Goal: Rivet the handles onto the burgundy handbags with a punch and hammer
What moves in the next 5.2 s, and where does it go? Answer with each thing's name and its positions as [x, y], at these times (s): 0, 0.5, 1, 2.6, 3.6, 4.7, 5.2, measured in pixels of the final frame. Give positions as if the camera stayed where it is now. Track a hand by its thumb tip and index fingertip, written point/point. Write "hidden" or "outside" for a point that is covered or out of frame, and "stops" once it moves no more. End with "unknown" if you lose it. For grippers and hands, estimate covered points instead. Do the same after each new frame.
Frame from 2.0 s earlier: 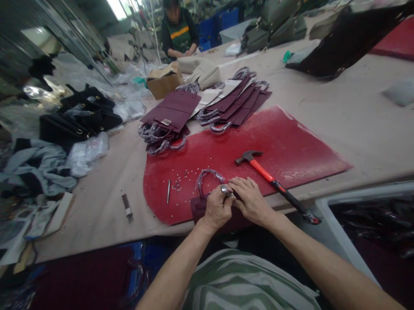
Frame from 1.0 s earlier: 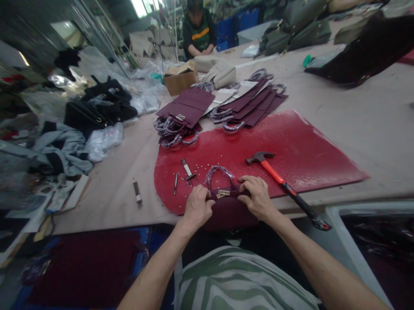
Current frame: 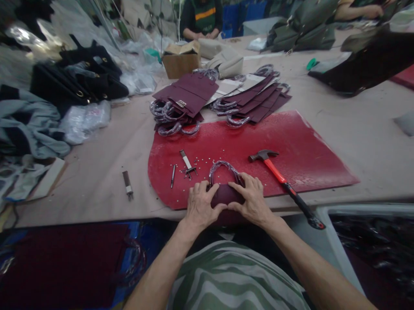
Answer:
burgundy handbag panel with handles: [226, 203] [225, 200] [222, 201] [221, 204] [227, 203] [233, 204] [236, 207]
metal punch with narrow tip: [127, 184] [127, 184] [127, 184] [135, 180] [212, 197] [223, 197] [225, 191]
left hand: [223, 205]/[218, 185] [223, 204]/[218, 186] [173, 170]/[173, 172] [141, 182]/[139, 182] [219, 198]/[219, 194] [226, 197]/[230, 193] [226, 197]/[229, 195]
right hand: [228, 202]/[229, 184] [231, 200]/[228, 186] [233, 196]/[230, 184] [230, 201]/[228, 185] [230, 202]/[228, 185] [239, 197]/[236, 181] [275, 181]/[279, 183]

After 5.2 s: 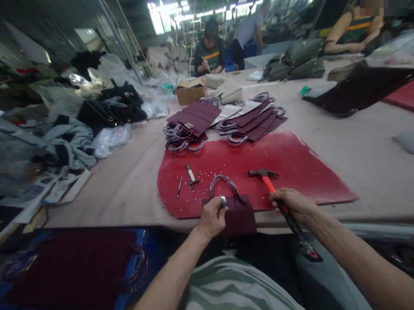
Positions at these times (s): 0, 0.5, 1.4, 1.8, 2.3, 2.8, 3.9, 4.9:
claw hammer with orange and black handle: [279, 203] [278, 216] [278, 199] [278, 199] [278, 199] [278, 199] [278, 199] [288, 216]
metal punch with narrow tip: [223, 201] [221, 203] [217, 206] [212, 206] [213, 206] [219, 206] [222, 204] [228, 203]
right hand: [270, 194]/[273, 196] [270, 214]/[276, 225] [238, 207]/[235, 192] [230, 213]/[228, 197] [230, 213]/[228, 197] [230, 212]/[227, 197] [239, 206]/[235, 193] [282, 213]/[291, 223]

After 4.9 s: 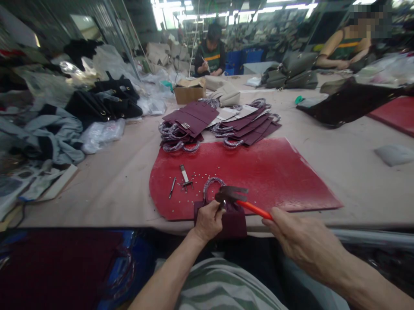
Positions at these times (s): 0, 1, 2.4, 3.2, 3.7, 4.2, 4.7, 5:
claw hammer with orange and black handle: [279, 221] [264, 196] [264, 196] [264, 196] [264, 196] [264, 196] [268, 203] [274, 224]
burgundy handbag panel with handles: [226, 220] [223, 219] [215, 216] [218, 218] [220, 217] [226, 219] stops
metal punch with narrow tip: [221, 205] [219, 205] [143, 190] stops
thin round metal punch: [172, 188] [172, 188] hidden [210, 198] [212, 200] [217, 201] [219, 204] [220, 203]
left hand: [221, 209]/[224, 207] [222, 209]/[225, 206] [176, 183]/[172, 186] [213, 198]/[212, 198] [213, 201]/[214, 200] [218, 204]/[221, 206] stops
right hand: [275, 218]/[282, 228] [227, 209]/[223, 194] [225, 207]/[222, 195] [223, 210]/[222, 195] [224, 210]/[222, 195] [248, 197]/[250, 185] [259, 194]/[260, 201] [264, 217]/[271, 226]

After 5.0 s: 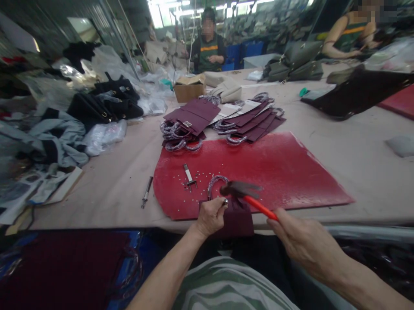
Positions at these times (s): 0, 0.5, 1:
claw hammer with orange and black handle: [283, 223] [287, 217] [266, 190]
right hand: [272, 216]/[279, 225] [273, 214]/[278, 224] [243, 200]/[243, 189]

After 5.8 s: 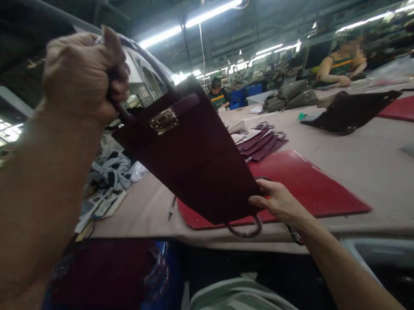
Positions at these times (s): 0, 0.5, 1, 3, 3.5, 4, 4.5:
burgundy handbag panel with handles: [193, 157] [229, 216] [237, 221] [227, 219] [230, 223] [229, 224] [232, 222]
left hand: [127, 25]/[118, 64] [220, 161]/[213, 169] [232, 182]/[230, 188] [226, 228]/[218, 206] [229, 232]/[220, 207] stops
right hand: [246, 200]/[244, 185] [266, 250]/[262, 248] [249, 221]/[249, 215] [226, 219]/[225, 203] [233, 228]/[230, 206] [228, 224]/[228, 208] [231, 222]/[227, 207]

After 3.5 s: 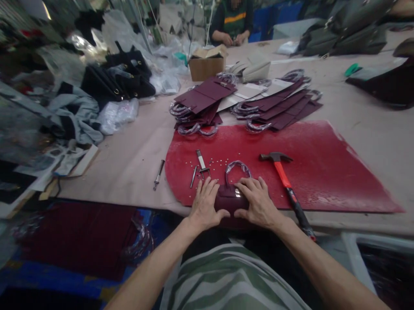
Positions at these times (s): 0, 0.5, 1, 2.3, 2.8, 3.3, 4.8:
burgundy handbag panel with handles: [231, 205] [230, 206] [234, 205] [240, 207] stops
flat metal punch with wide pronged head: [201, 161] [201, 161] [201, 161] [204, 152] [199, 161] [199, 175] [204, 197]
left hand: [228, 213]/[222, 184] [226, 212]/[221, 187] [227, 212]/[221, 187] [206, 152]/[206, 155] [208, 167]/[205, 161] [210, 173]/[210, 172] [220, 197]/[217, 194]

